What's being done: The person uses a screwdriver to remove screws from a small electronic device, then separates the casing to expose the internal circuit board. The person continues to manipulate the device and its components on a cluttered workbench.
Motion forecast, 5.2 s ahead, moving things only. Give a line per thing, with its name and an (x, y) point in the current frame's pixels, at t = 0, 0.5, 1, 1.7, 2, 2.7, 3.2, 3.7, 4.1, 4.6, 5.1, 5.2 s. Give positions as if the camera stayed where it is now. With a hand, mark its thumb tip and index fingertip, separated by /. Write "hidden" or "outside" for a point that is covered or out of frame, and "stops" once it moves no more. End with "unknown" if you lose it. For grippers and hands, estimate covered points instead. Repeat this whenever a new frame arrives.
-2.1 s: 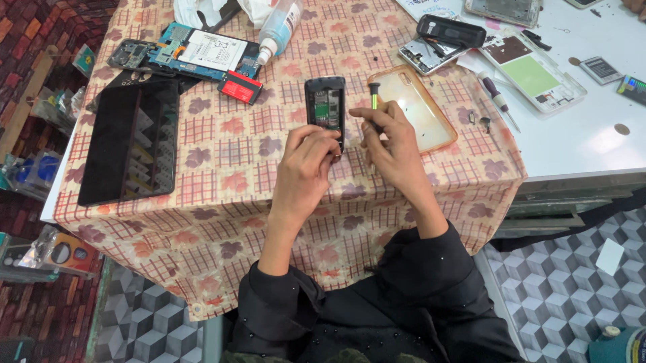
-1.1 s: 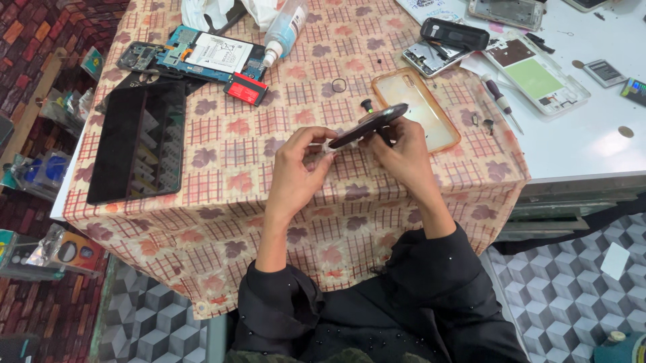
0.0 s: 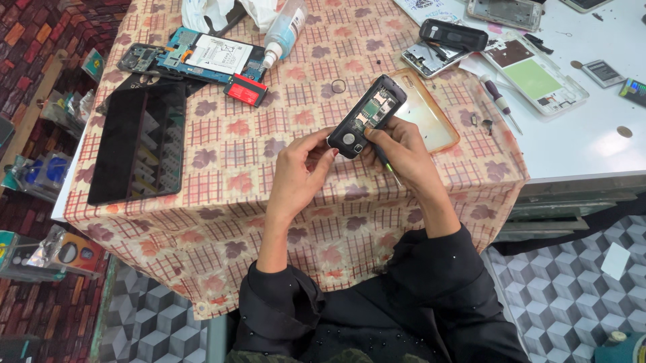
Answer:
black phone housing: (367, 117) (360, 121) (356, 126) (358, 125) (369, 119) (374, 122) stops
green and black screwdriver: (385, 160) (368, 170) (351, 179) (365, 123) (368, 101) (372, 99) (372, 101) (372, 102) (375, 101) stops
silver phone front frame: (363, 116) (357, 119) (351, 122) (355, 117) (367, 115) stops
left hand: (333, 153)/(332, 130) (350, 171)/(344, 144) (352, 178)/(342, 118) (346, 124)/(341, 100) (365, 138)/(358, 115) (361, 135)/(358, 119) (357, 145)/(359, 126) (356, 147)/(356, 134) (362, 144)/(357, 128) (364, 144)/(356, 128) (363, 145)/(356, 130) (366, 150)/(356, 134)
right hand: (369, 127)/(363, 132) (363, 128)/(354, 138) (357, 158)/(346, 136) (350, 160)/(355, 125) (352, 154)/(361, 127) (357, 141)/(359, 117) (355, 152)/(358, 116) (357, 154)/(358, 117) (355, 147)/(358, 119) (356, 145)/(361, 119) (361, 148)/(363, 107) (360, 150)/(361, 107)

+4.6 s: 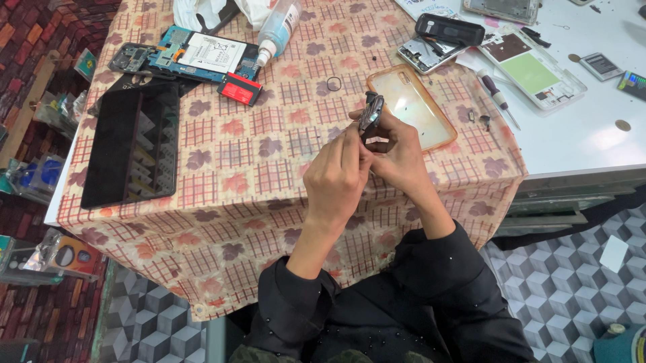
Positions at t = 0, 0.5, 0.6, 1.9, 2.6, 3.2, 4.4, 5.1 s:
green and black screwdriver: (370, 97) (370, 93) (369, 93) (365, 95) hidden hidden (349, 158) (347, 165)
silver phone front frame: (366, 117) (363, 117) (363, 117) (358, 119) (355, 119) (356, 119) (357, 114) (350, 115)
left hand: (360, 141)/(352, 125) (359, 143)/(351, 128) (362, 147)/(351, 132) (350, 152)/(347, 134) (347, 148)/(344, 128) (346, 147)/(341, 127) (332, 163)/(341, 130) (333, 159)/(330, 130)
right hand: (352, 143)/(356, 116) (357, 146)/(358, 104) (356, 148)/(356, 104) (348, 154)/(355, 100) (347, 155)/(353, 103) (346, 155)/(351, 106) (351, 136)/(358, 118) (350, 141)/(356, 113)

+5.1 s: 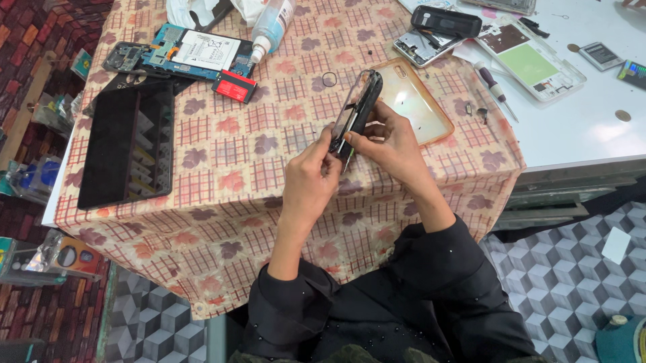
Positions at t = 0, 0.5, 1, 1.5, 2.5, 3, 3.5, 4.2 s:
black phone housing: (363, 113) (366, 113) (386, 90) (376, 88) (349, 100) (306, 101) (251, 106) (248, 110)
green and black screwdriver: (346, 161) (362, 157) (381, 125) (375, 111) (368, 136) (347, 106) (342, 102) (329, 98)
silver phone front frame: (348, 111) (333, 102) (331, 98) (341, 99) (318, 96) (277, 84) (248, 110) (245, 114)
green circuit board with screen: hidden (354, 118) (358, 108) (350, 116) (337, 118) (305, 102) (247, 105) (242, 108)
phone keypad: hidden (362, 89) (364, 83) (349, 87) (355, 182) stops
left hand: (332, 156)/(329, 127) (317, 145)/(319, 120) (313, 142)/(312, 116) (332, 154)/(335, 126) (331, 144)/(325, 129) (316, 139)/(298, 114) (274, 132)/(251, 117) (268, 135)/(247, 119)
right hand: (349, 137)/(355, 109) (365, 129)/(358, 103) (373, 118)/(372, 100) (362, 122)/(363, 102) (346, 140)/(346, 118) (350, 132)/(333, 109) (344, 128)/(340, 121) (336, 123)/(334, 117)

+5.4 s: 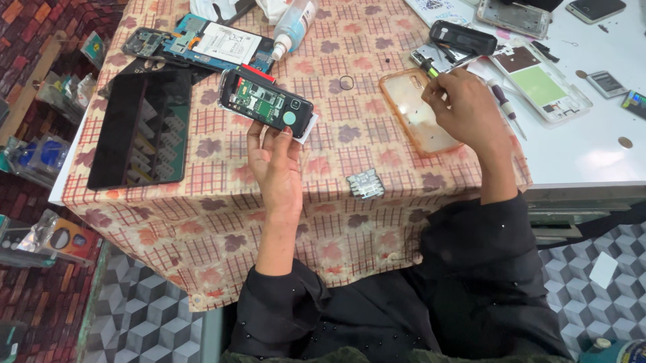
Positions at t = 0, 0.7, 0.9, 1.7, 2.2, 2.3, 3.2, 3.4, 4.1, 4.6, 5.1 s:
black phone housing: (266, 103) (269, 104) (270, 103) (306, 112) (344, 73) (344, 71) (300, 82) stops
green and black screwdriver: (431, 71) (368, 156) (364, 139) (374, 132) (380, 127) stops
silver phone front frame: (264, 106) (268, 105) (271, 104) (292, 91) (297, 98) (295, 100) (281, 111) (284, 110) (316, 112) (321, 126) (291, 131)
green circuit board with screen: (260, 101) (264, 100) (266, 98) (320, 106) stops
phone keypad: (365, 185) (363, 181) (357, 161) (352, 148) (349, 141) (349, 141) (347, 139) (348, 142) (337, 102) (350, 93) (317, 139)
left hand: (287, 131)/(265, 113) (290, 133)/(268, 113) (292, 132)/(272, 110) (324, 142)/(315, 117) (313, 133)/(306, 107) (313, 134)/(303, 108) (300, 144)/(244, 102) (303, 143)/(247, 99) (311, 144)/(299, 104) (310, 137)/(300, 109) (275, 122)/(266, 111)
right hand: (428, 96)/(431, 95) (374, 205)/(360, 165) (364, 179)/(352, 146) (340, 134)/(343, 105) (366, 85)/(372, 70) (362, 82)/(368, 63) (346, 153)/(327, 131) (343, 157)/(336, 131) (351, 110)/(348, 100) (370, 104)/(369, 97) (342, 154)/(332, 150)

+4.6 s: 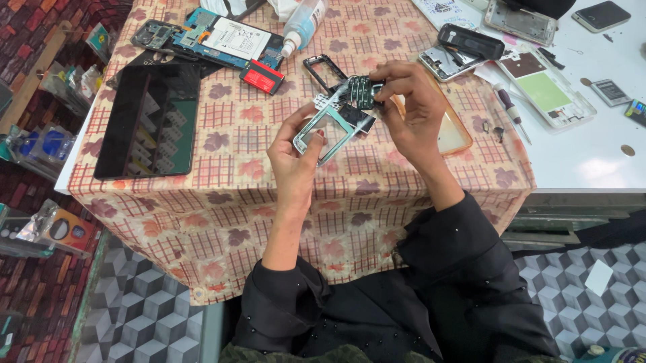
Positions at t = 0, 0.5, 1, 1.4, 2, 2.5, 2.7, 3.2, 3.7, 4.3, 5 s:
silver phone front frame: (332, 124) (302, 128) (317, 131) (327, 132) (330, 126) (332, 122) (335, 116) (336, 110) (337, 115) (337, 124) (334, 118)
phone keypad: (363, 92) (329, 137) (333, 140) (337, 153) (343, 152) (347, 147) (349, 141) (346, 137) (345, 140) (342, 148) (343, 141)
left hand: (321, 135)/(312, 106) (286, 118)/(277, 107) (302, 121)/(301, 102) (316, 122)/(318, 106) (331, 141)/(314, 99) (331, 140)/(312, 100) (339, 143)/(313, 98) (334, 138)/(332, 114) (333, 134)/(333, 117) (334, 133)/(335, 123) (335, 145)/(330, 117)
right hand: (383, 103)/(383, 96) (353, 152)/(344, 148) (348, 139)/(340, 125) (351, 146)/(338, 138) (345, 144)/(338, 135) (347, 137)/(344, 99) (350, 131)/(348, 98) (350, 133)/(347, 99) (351, 133)/(351, 115) (351, 133)/(345, 126) (351, 122)/(348, 122)

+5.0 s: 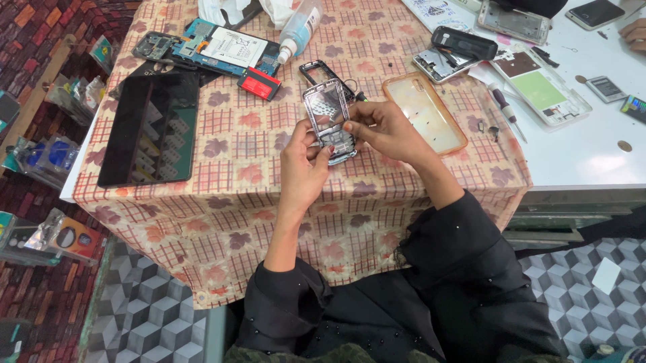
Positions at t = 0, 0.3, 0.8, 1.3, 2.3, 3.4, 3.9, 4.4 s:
silver phone front frame: (329, 122) (329, 124) (329, 125) (319, 118) (302, 110) (281, 111) (299, 120) (302, 121)
green circuit board with screen: (326, 109) (326, 109) (326, 109) (326, 109) (326, 109) (347, 83) (349, 87) (339, 85)
phone keypad: (338, 144) (337, 145) (338, 145) (333, 139) (322, 128) (304, 121) (319, 135) (321, 137)
left hand: (330, 148)/(325, 121) (329, 147)/(324, 122) (326, 143)/(329, 123) (322, 139)/(318, 116) (316, 139)/(300, 110) (294, 126)/(272, 99) (305, 127)/(287, 98) (307, 134)/(285, 98)
right hand: (345, 126)/(342, 126) (350, 132)/(343, 125) (349, 132)/(346, 127) (348, 146)/(340, 117) (363, 101)/(359, 83) (356, 82)/(350, 57) (358, 88)/(352, 42) (339, 90)/(361, 76)

